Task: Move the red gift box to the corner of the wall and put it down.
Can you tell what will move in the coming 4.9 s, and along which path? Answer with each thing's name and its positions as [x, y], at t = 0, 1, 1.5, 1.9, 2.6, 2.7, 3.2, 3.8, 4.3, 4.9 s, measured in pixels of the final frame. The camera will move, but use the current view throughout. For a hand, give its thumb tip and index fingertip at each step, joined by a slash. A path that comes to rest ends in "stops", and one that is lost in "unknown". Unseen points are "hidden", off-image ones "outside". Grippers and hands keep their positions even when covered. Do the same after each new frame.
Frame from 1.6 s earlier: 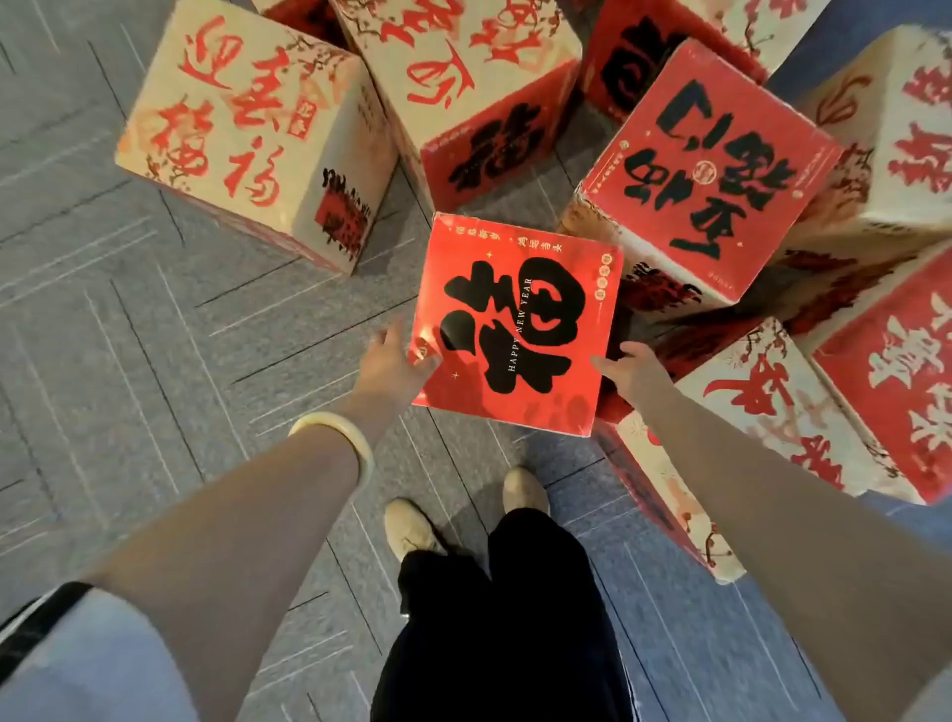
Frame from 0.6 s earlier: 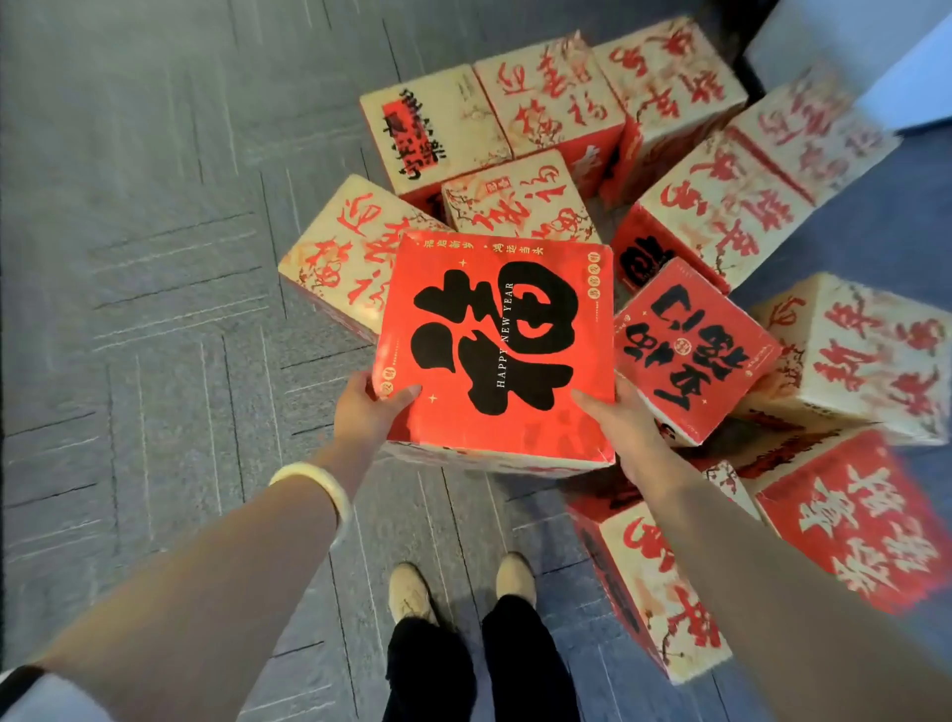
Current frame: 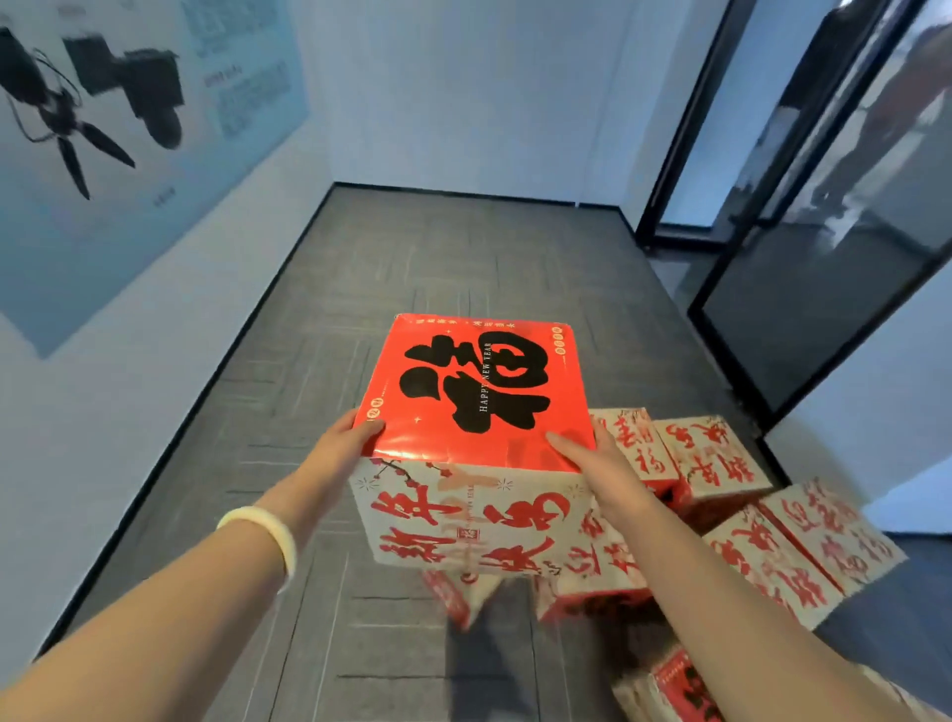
red-topped gift box with black 福 character: [476, 439] [274, 135] [280, 89] [309, 69] [334, 44] [334, 43] [345, 54] [350, 109] [349, 157] [346, 157]
left hand: [380, 423]/[385, 418] [209, 111]/[217, 115] [237, 72]/[244, 75] [276, 55]/[282, 57] [309, 36]/[314, 37] [312, 34]/[316, 36] [327, 51]/[329, 52] [333, 113]/[334, 115] [334, 161]/[334, 161] [329, 160]/[331, 167]
right hand: [543, 429]/[557, 412] [323, 119]/[334, 123] [317, 81]/[325, 85] [339, 65]/[346, 70] [357, 44]/[361, 47] [357, 43]/[362, 46] [364, 59]/[369, 63] [364, 118]/[371, 121] [361, 163]/[368, 165] [358, 160]/[362, 166]

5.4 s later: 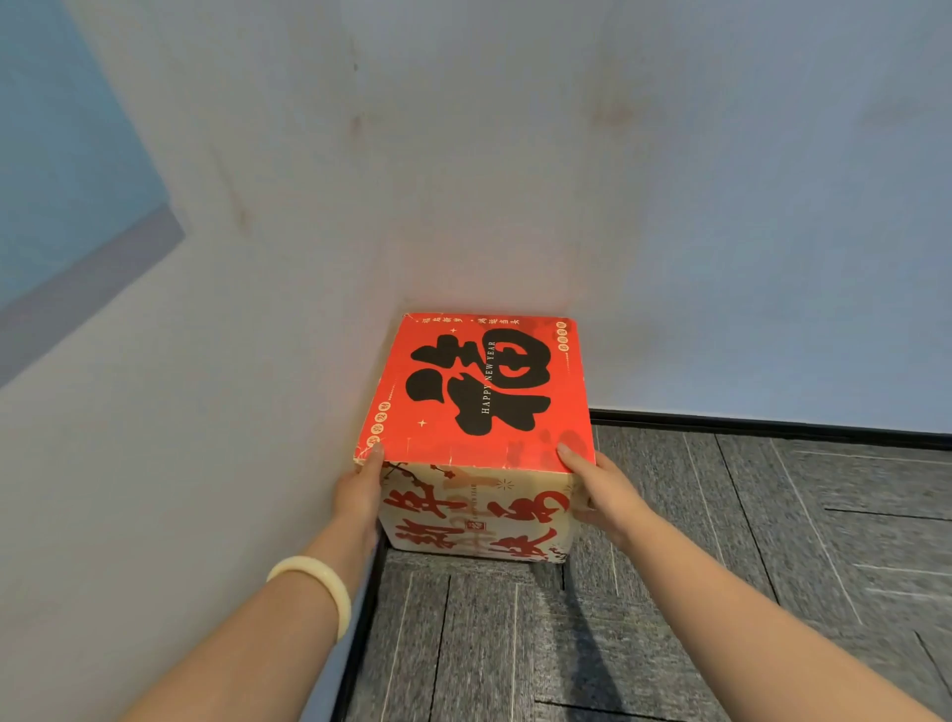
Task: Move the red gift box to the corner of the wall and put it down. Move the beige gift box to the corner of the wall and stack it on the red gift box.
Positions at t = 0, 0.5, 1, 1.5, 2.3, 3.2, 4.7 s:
red-topped gift box with black 福 character: [479, 433] [475, 434] [476, 435] [476, 436] [628, 164] hidden hidden
left hand: [382, 441]/[394, 467] [378, 441]/[390, 468] [379, 445]/[395, 469] [380, 460]/[376, 485] [718, 205]/[619, 244] unknown
right hand: [559, 451]/[558, 457] [554, 443]/[552, 446] [553, 444]/[556, 448] [558, 450]/[577, 448] outside unknown

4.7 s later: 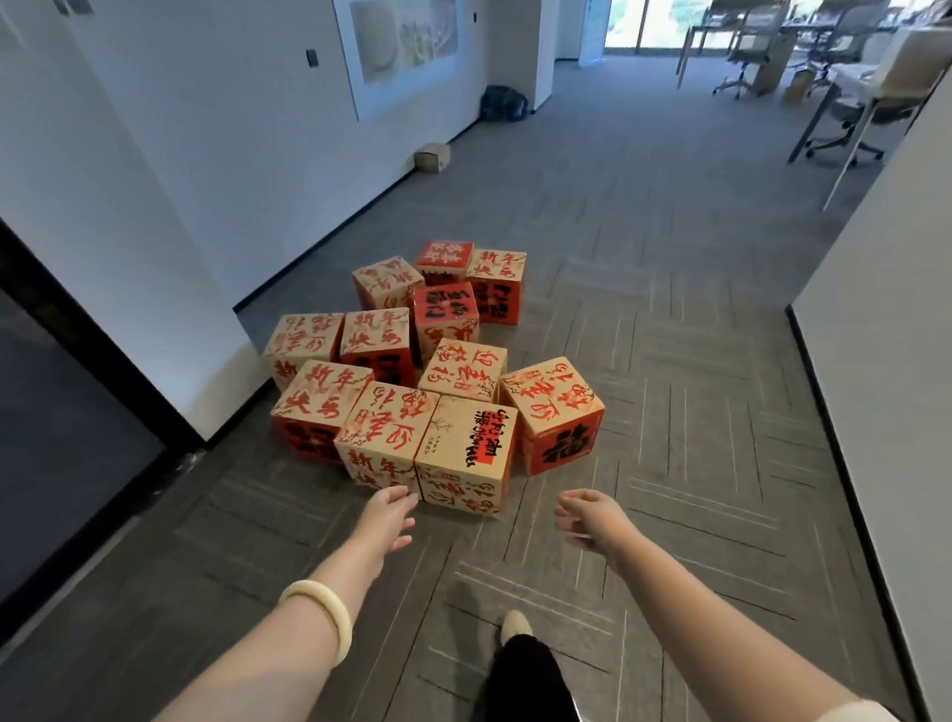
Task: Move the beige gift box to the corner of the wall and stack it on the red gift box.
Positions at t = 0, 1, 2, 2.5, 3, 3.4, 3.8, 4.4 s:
beige gift box with black lettering on a red patch: [469, 453] [464, 418] [473, 415] [488, 338] [535, 255] [659, 294] outside hidden
left hand: [413, 495]/[407, 486] [432, 442]/[421, 448] [437, 440]/[425, 448] [453, 346]/[447, 351] [493, 241]/[487, 249] [624, 251]/[620, 258] outside unknown
right hand: [564, 499]/[558, 500] [486, 447]/[507, 451] [500, 437]/[515, 442] [526, 344]/[544, 354] [585, 257]/[600, 272] [746, 304]/[763, 329] outside unknown

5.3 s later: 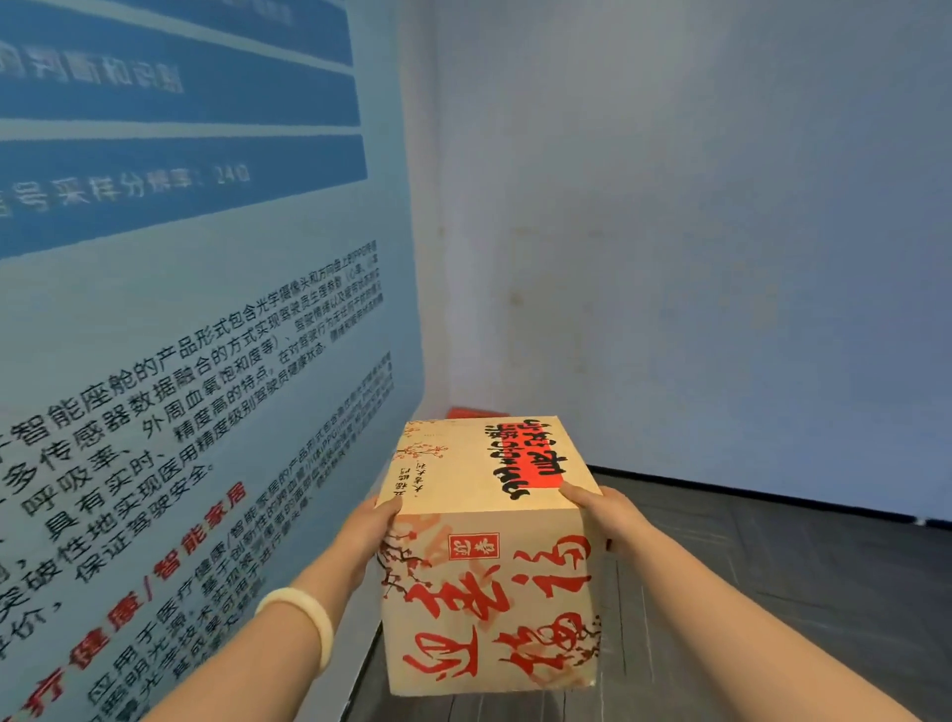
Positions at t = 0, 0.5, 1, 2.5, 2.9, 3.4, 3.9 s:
beige gift box with black lettering on a red patch: [489, 548] [509, 413] [492, 357] [483, 372] [479, 376] [477, 382] [475, 385]
left hand: [400, 500]/[409, 507] [450, 386]/[455, 388] [449, 339]/[454, 342] [448, 381]/[450, 378] [446, 385]/[448, 381] [445, 390]/[444, 386] [448, 399]/[433, 403]
right hand: [556, 483]/[569, 492] [559, 377]/[569, 389] [530, 339]/[539, 347] [501, 386]/[512, 386] [497, 389]/[508, 389] [495, 394]/[508, 393] [498, 411]/[517, 413]

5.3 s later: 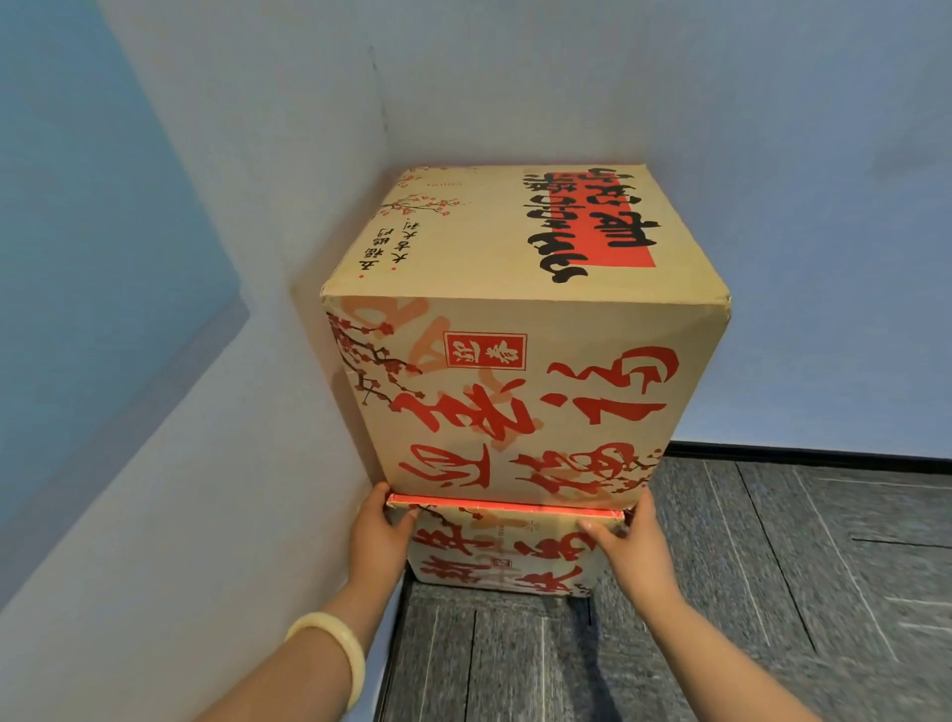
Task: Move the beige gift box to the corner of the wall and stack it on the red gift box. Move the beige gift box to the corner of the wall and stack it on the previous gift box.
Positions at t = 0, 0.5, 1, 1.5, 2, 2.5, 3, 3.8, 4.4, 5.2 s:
beige gift box with black lettering on a red patch: [521, 335] [516, 334] [509, 336] [508, 337] [506, 338] [484, 321] [484, 321] [484, 321] hidden hidden
left hand: [416, 510]/[410, 488] [410, 516]/[399, 491] [408, 515]/[393, 491] [407, 517]/[392, 492] [407, 517]/[392, 492] [420, 545]/[388, 515] [452, 555]/[432, 535] unknown
right hand: [580, 517]/[614, 474] [579, 516]/[606, 477] [592, 514]/[606, 489] [593, 513]/[610, 493] [590, 513]/[611, 489] [581, 539]/[608, 490] [643, 592]/[653, 556] unknown

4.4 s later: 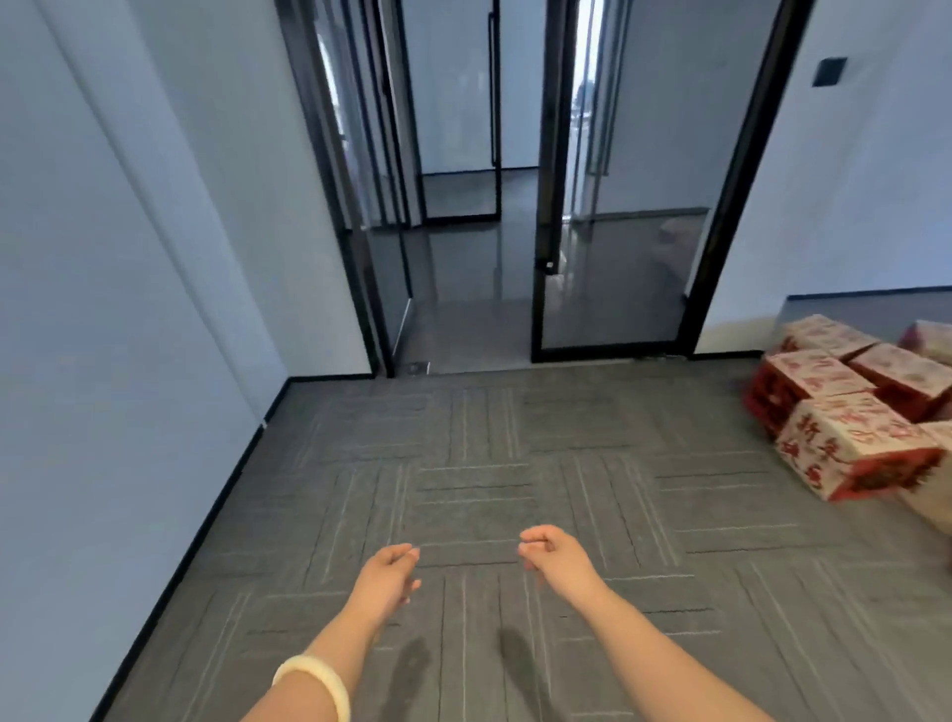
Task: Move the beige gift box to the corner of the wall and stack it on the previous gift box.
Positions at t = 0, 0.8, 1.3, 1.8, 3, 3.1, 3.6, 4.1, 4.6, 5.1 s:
beige gift box with red calligraphy on top: [855, 444] [855, 444] [855, 444] [855, 444] [876, 438] [884, 429] outside outside outside outside
left hand: [414, 554]/[416, 551] [843, 377]/[841, 382] [900, 334]/[888, 339] [903, 311]/[889, 315] [844, 396]/[837, 396] [854, 387]/[847, 386] outside/[943, 323] outside outside outside
right hand: [521, 554]/[520, 546] outside outside outside [894, 443]/[899, 452] [908, 433]/[911, 442] outside outside outside outside

